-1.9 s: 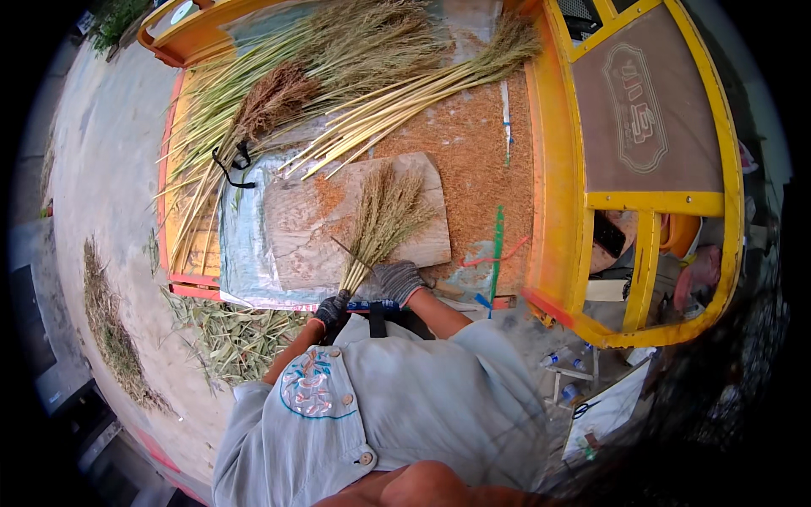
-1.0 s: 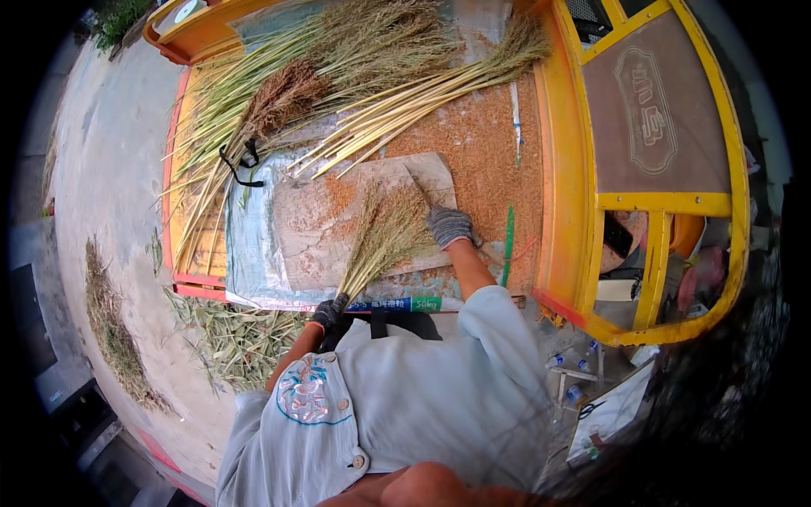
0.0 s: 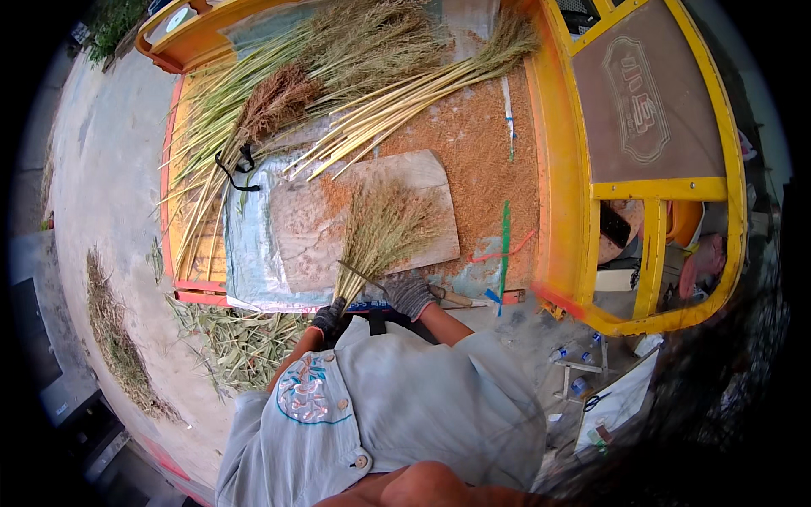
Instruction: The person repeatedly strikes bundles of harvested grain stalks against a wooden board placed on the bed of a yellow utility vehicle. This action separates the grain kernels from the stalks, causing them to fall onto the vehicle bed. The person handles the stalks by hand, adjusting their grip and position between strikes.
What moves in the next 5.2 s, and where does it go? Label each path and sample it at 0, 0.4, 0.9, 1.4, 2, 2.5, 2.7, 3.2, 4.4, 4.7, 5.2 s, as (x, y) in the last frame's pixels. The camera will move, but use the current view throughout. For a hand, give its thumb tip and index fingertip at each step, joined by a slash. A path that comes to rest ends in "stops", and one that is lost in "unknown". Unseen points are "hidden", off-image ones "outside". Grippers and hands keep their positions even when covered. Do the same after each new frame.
bundle of sorghum stalks: (364, 256) (359, 263) (360, 259) (383, 240) (375, 249) (388, 251) (387, 252) (386, 247) (376, 252) (372, 253) (378, 241)
flat metal knife: (367, 280) (437, 215) (474, 211) (388, 275) (445, 199) (416, 240) (417, 236) (380, 259) (434, 210) (416, 217) (364, 265)
left hand: (348, 311)/(344, 306) (349, 317)/(343, 308) (347, 304)/(338, 310) (361, 272)/(361, 295) (358, 281)/(360, 301) (377, 303)/(362, 283) (376, 307)/(380, 309) (369, 291)/(358, 292) (342, 284)/(341, 285) stops
right hand: (387, 279)/(393, 268) (439, 237)/(450, 239) (473, 225)/(480, 231) (401, 288)/(405, 278) (445, 221)/(455, 221) (418, 259)/(427, 257) (416, 260)/(423, 260) (405, 276)/(410, 272) (439, 236)/(450, 237) (425, 234)/(432, 233) (387, 272)/(394, 268)

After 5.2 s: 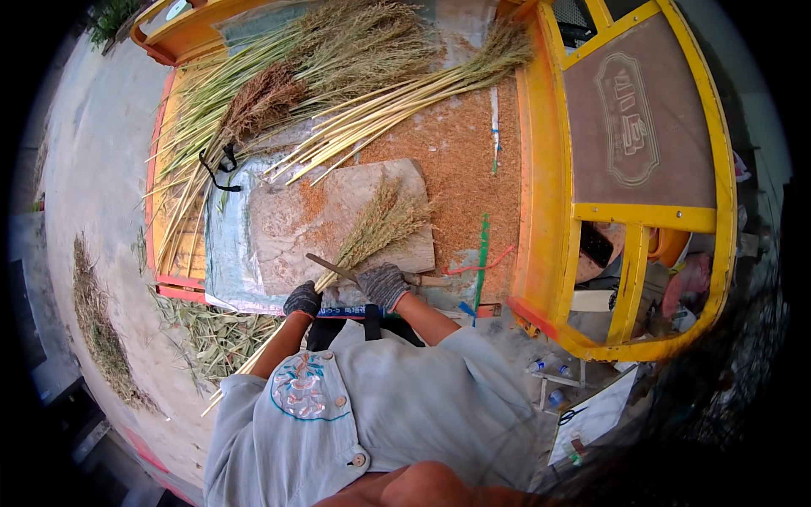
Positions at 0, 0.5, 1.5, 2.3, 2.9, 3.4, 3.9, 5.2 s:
flat metal knife: (340, 271) (418, 213) (346, 257) (384, 245) (333, 274) (441, 201) (428, 202) (451, 207)
left hand: (320, 293)/(312, 291) (314, 289)/(310, 281) (323, 289)/(314, 287) (336, 295)/(327, 285) (348, 284)/(332, 281) (338, 282)/(322, 286) (333, 276)/(316, 280) (321, 283)/(305, 281)
right hand: (362, 281)/(369, 276) (419, 240)/(431, 241) (365, 278)/(371, 274) (389, 266)/(399, 262) (356, 291)/(364, 285) (441, 221)/(451, 224) (428, 222)/(439, 227) (444, 225)/(453, 230)

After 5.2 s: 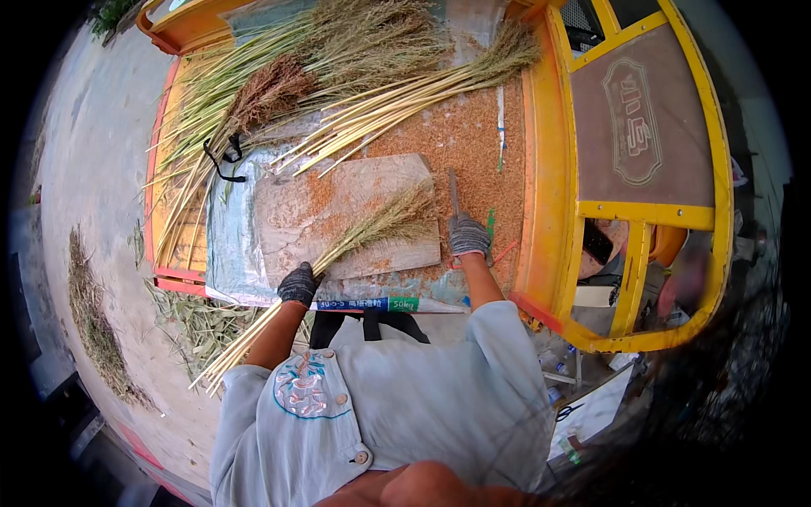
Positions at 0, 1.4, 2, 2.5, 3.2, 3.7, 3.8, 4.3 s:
bundle of sorghum stalks: (348, 242) (350, 243) (343, 245) (353, 238) (377, 259) (369, 263) (362, 251) (374, 260)
flat metal knife: (455, 202) (372, 241) (445, 217) (390, 275) (400, 268) (402, 267) (399, 264) (381, 266)
left hand: (324, 278)/(308, 275) (318, 290)/(321, 279) (328, 281)/(326, 286) (335, 284)/(327, 273) (357, 306)/(351, 287) (348, 307)/(350, 303) (346, 304)/(346, 295) (353, 292)/(355, 300)
right hand: (447, 219)/(456, 224) (378, 257)/(387, 254) (439, 240)/(449, 244) (392, 296)/(404, 291) (407, 295)/(417, 288) (410, 296)/(419, 286) (406, 296)/(417, 288) (395, 288)/(407, 288)

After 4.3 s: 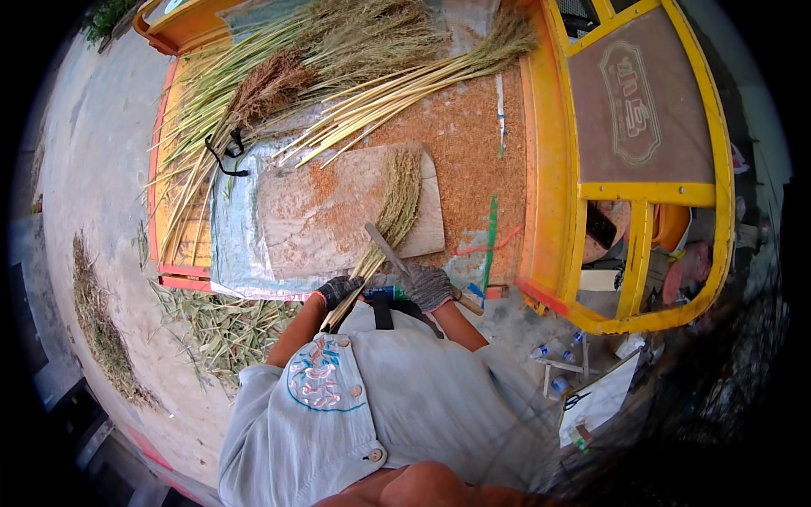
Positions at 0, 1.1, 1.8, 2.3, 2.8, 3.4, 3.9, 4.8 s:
bundle of sorghum stalks: (380, 247) (378, 256) (367, 247) (356, 247) (340, 254) (328, 243) (342, 236) (356, 236)
flat metal knife: (388, 252) (388, 253) (373, 232) (413, 198) (441, 177) (416, 209) (456, 215) (444, 169)
left hand: (360, 280)/(362, 288) (367, 289)/(352, 280) (340, 279)/(335, 279) (324, 283)/(320, 283) (303, 280)/(302, 280) (290, 259)/(288, 257) (316, 277)/(304, 272) (346, 272)/(341, 285)
right hand: (402, 274)/(413, 274) (399, 269)/(406, 264) (392, 249)/(401, 248) (417, 215)/(426, 217) (443, 195)/(451, 199) (422, 228)/(430, 228) (447, 240)/(455, 243) (444, 187)/(454, 192)

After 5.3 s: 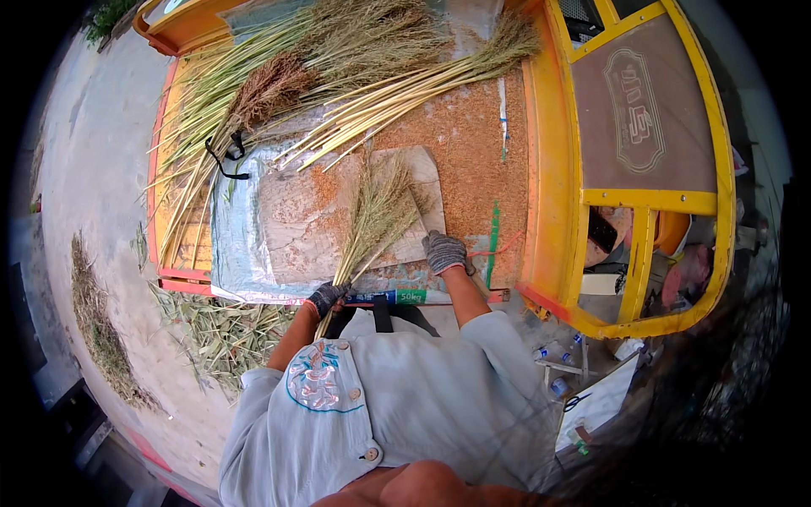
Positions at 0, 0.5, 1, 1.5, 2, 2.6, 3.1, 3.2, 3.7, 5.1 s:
bundle of sorghum stalks: (364, 243) (362, 245) (359, 245) (292, 252) (428, 236) (313, 241) (368, 196) (353, 212) (422, 223) (363, 246)
flat metal knife: (421, 218) (413, 211) (464, 235) (436, 244) (474, 266) (459, 255) (472, 249) (470, 250) (477, 254) (409, 249)
left hand: (348, 281)/(345, 293) (347, 288)/(342, 299) (335, 285)/(328, 278) (304, 303)/(292, 303) (409, 279)/(397, 273) (331, 297)/(317, 299) (358, 247)/(342, 244) (347, 266)/(332, 263) (398, 262)/(385, 254) (330, 283)/(324, 270)
right hand: (425, 240)/(434, 240) (418, 230)/(426, 229) (451, 264)/(458, 267) (430, 272)/(436, 275) (464, 291)/(468, 292) (452, 278)/(459, 281) (463, 272)/(468, 274) (460, 274)/(466, 275) (468, 276)/(473, 275) (416, 277)/(425, 276)

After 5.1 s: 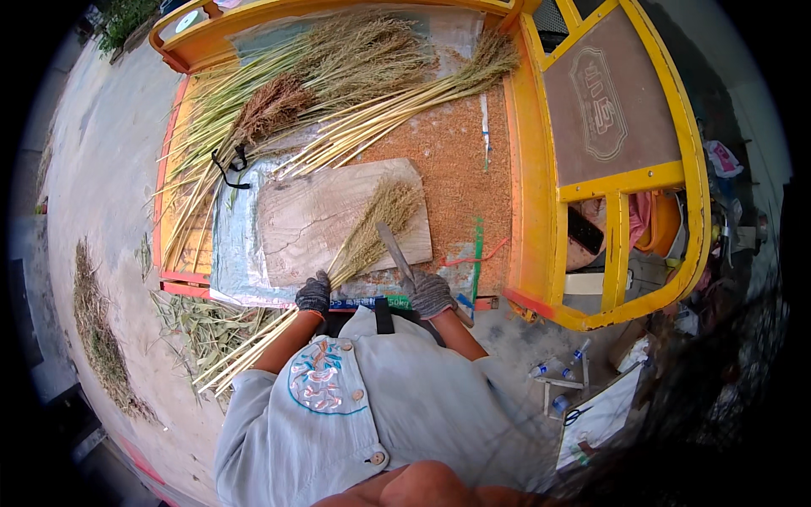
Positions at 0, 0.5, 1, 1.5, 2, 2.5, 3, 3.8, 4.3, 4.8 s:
bundle of sorghum stalks: (355, 253) (352, 255) (349, 259) (346, 249) (347, 251) (345, 253) (318, 266) (336, 253) (346, 257) (329, 266)
flat metal knife: (397, 253) (439, 201) (393, 237) (350, 266) (427, 196) (375, 219) (390, 199) (356, 225) (369, 216) (391, 197)
left hand: (323, 287)/(317, 275) (319, 281)/(317, 280) (321, 289)/(317, 285) (329, 298)/(318, 299) (329, 301)/(322, 300) (325, 305)/(315, 300) (282, 315)/(275, 309) (299, 295)/(292, 286) (322, 297)/(327, 304) (303, 310)/(307, 311)
right hand: (402, 280)/(412, 280) (438, 215)/(446, 221) (400, 257)/(409, 255) (362, 279)/(370, 273) (423, 212)/(433, 216) (389, 233)/(395, 235) (399, 221)/(404, 222) (369, 244)/(376, 243) (384, 235)/(389, 236) (404, 219)/(409, 220)

